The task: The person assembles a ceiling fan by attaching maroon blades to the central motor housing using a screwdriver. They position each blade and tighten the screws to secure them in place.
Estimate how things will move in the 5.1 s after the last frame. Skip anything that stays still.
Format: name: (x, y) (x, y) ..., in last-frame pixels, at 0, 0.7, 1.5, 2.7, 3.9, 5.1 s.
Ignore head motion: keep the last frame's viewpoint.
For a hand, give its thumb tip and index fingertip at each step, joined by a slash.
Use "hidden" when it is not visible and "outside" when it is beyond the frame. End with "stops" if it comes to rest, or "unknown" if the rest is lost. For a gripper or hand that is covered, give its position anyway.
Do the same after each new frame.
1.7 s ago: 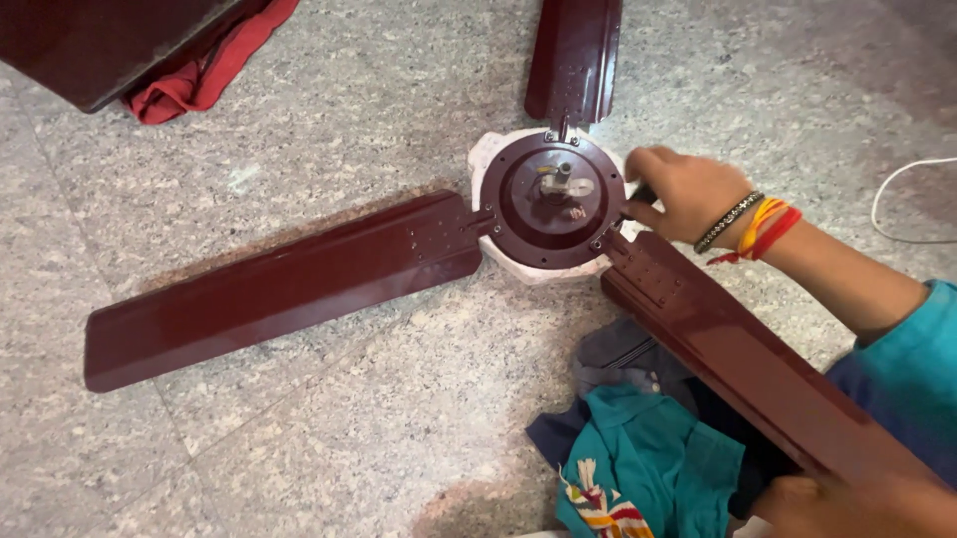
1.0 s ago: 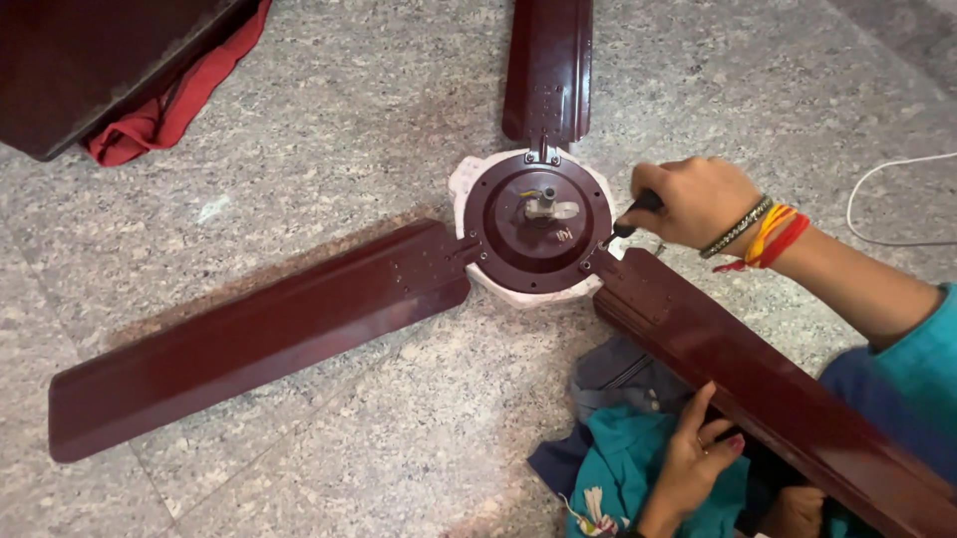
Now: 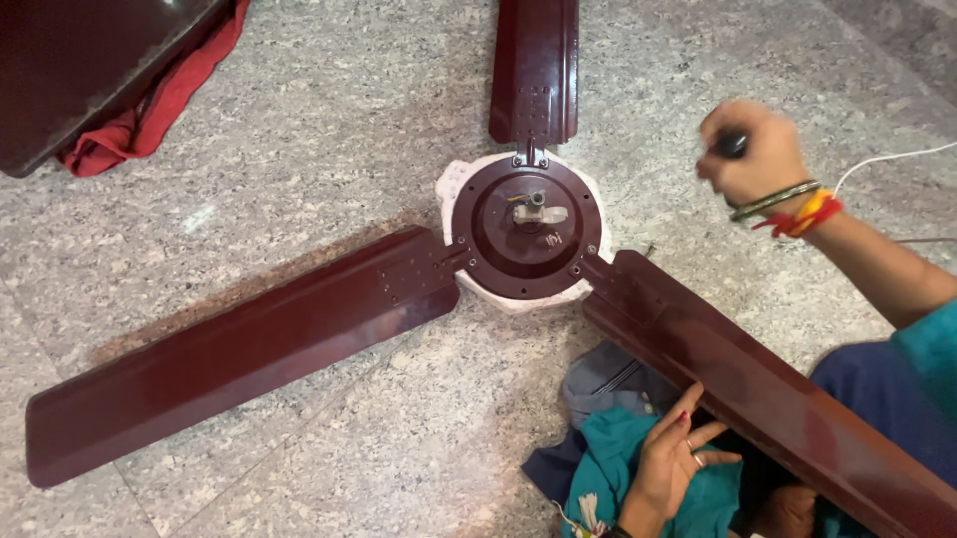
black-handled screwdriver: (730, 145) (733, 245) (621, 256) (591, 248) (644, 241) (650, 218)
maroon fan blade: (766, 395) (764, 394) (768, 391) (774, 400) (749, 404) (743, 383)
left hand: (681, 414)/(698, 387) (677, 411)/(693, 389) (687, 408)/(703, 385) (696, 403)/(698, 400) (706, 383)/(717, 391) (700, 386)/(723, 391)
right hand: (708, 168)/(703, 160) (663, 261)/(657, 252) (603, 263)/(598, 253) (575, 276)/(583, 259) (573, 273)/(572, 246) (659, 227)/(666, 212)

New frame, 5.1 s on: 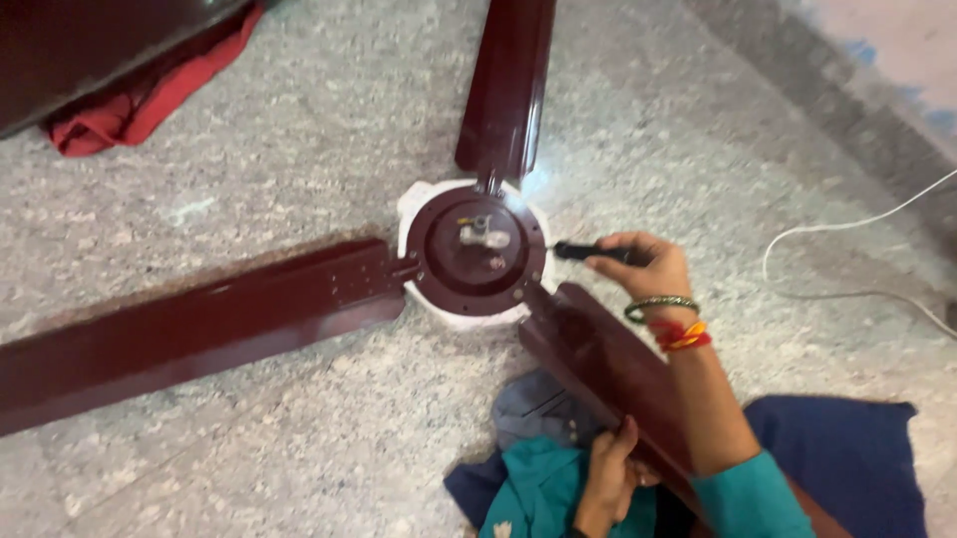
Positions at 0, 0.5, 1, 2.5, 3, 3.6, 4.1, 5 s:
black-handled screwdriver: (591, 253) (580, 265) (572, 263) (559, 273) (564, 284) (548, 267) (550, 257) (553, 251)
maroon fan blade: (668, 418) (672, 438) (674, 440) (671, 439) (667, 449) (685, 444) (693, 441) (695, 436)
left hand: (627, 419)/(650, 426) (626, 426)/(650, 435) (624, 428)/(645, 438) (622, 424)/(644, 441) (620, 428)/(641, 436) (635, 435)/(650, 435) (641, 445)/(654, 435) (642, 435)/(659, 425)
right hand: (593, 260)/(600, 247) (577, 260)/(588, 242) (568, 260)/(579, 240) (551, 283)/(555, 260) (564, 296)/(562, 271) (546, 283)/(552, 254) (561, 249)/(548, 223) (549, 242)/(562, 223)

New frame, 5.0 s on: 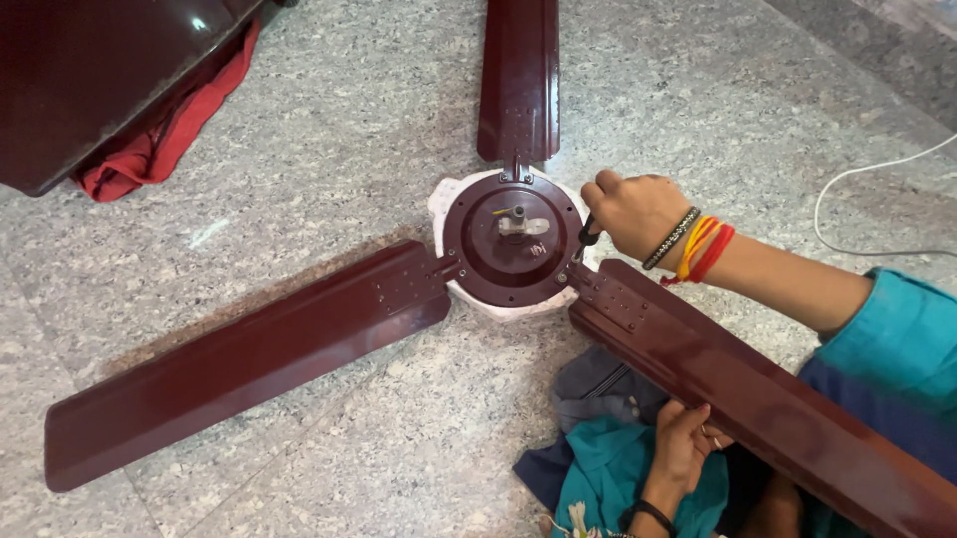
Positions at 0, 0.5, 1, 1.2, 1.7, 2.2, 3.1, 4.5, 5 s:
right hand: (587, 221)/(599, 200) (592, 224)/(593, 199) (596, 224)/(591, 201) (606, 210)/(607, 196) (600, 233)/(593, 208) (606, 256)/(591, 223) (568, 231)/(597, 205) (585, 228)/(607, 206) (582, 225)/(618, 212)

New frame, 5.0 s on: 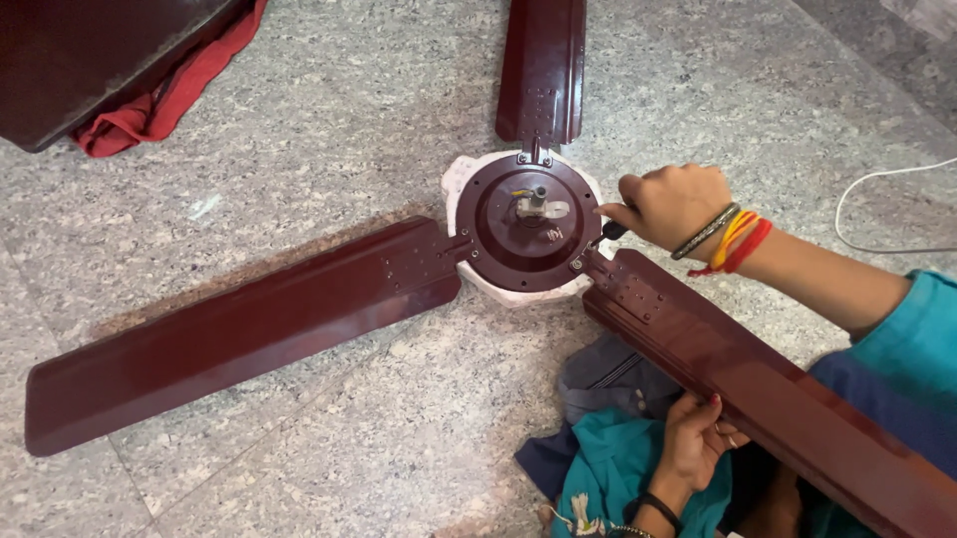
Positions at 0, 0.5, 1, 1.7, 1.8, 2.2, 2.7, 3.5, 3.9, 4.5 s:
black-handled screwdriver: (615, 227) (609, 244) (603, 242) (580, 247) (576, 248) (581, 248) (603, 240) (606, 246) (591, 249) (591, 246)
right hand: (604, 216)/(641, 204) (618, 249)/(612, 237) (616, 246)/(608, 236) (581, 251)/(577, 227) (584, 254)/(565, 229) (568, 239)/(588, 212) (611, 238)/(629, 219) (610, 257)/(606, 226) (579, 250)/(596, 222) (595, 254)/(614, 234)

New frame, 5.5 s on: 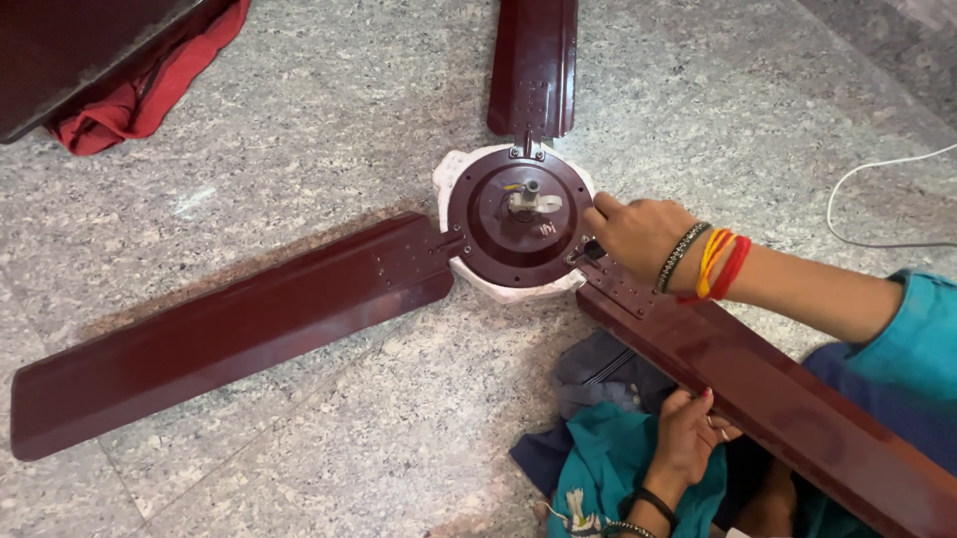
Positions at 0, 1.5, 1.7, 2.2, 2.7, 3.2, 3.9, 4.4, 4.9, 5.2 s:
black-handled screwdriver: (594, 248) (586, 244) (578, 248) (582, 248) (581, 253) (570, 255) (584, 248) (627, 242) (636, 217) (632, 219)
right hand: (609, 258)/(600, 220) (599, 246)/(587, 232) (598, 258)/(586, 242) (620, 248)/(596, 243) (604, 261)/(611, 251) (591, 257)/(593, 246) (598, 245)/(602, 246) (617, 234)/(651, 241) (637, 219)/(655, 214) (631, 219)/(647, 213)

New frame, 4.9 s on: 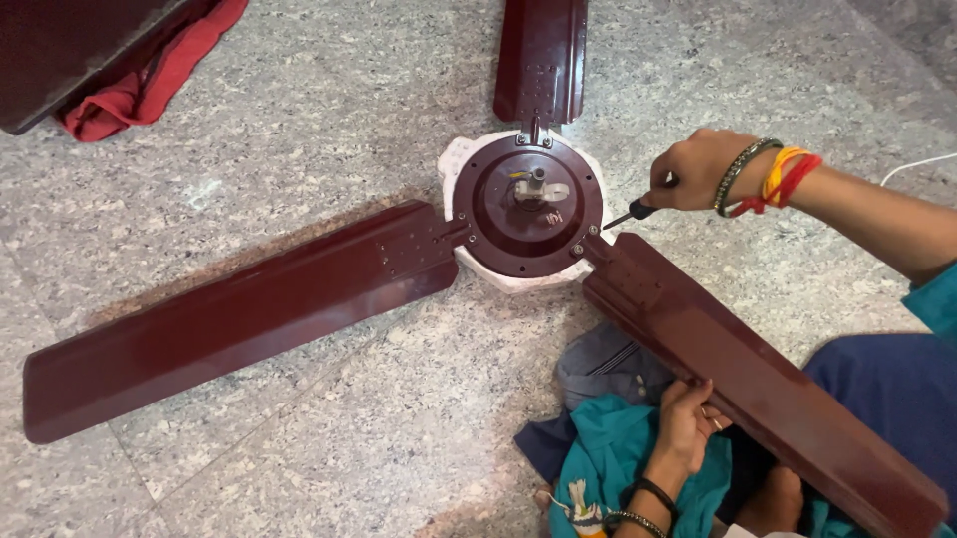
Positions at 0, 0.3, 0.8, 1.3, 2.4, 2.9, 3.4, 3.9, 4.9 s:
black-handled screwdriver: (644, 203) (640, 205) (635, 206) (633, 205) (602, 215) (598, 220) (610, 217) (600, 220) (604, 211)
left hand: (705, 378)/(719, 374) (697, 372)/(715, 367) (691, 367)/(714, 362) (691, 364)/(711, 363) (729, 383)/(749, 391) (727, 385)/(754, 392) (727, 387)/(752, 397) (735, 399)/(754, 401) (733, 394)/(754, 408)
right hand: (646, 205)/(664, 200) (639, 205)/(656, 199) (638, 209)/(649, 198) (633, 212)/(643, 198) (605, 215)/(616, 207) (605, 209)/(611, 203) (631, 236)/(613, 206) (615, 245)/(593, 187) (597, 195)/(600, 168)

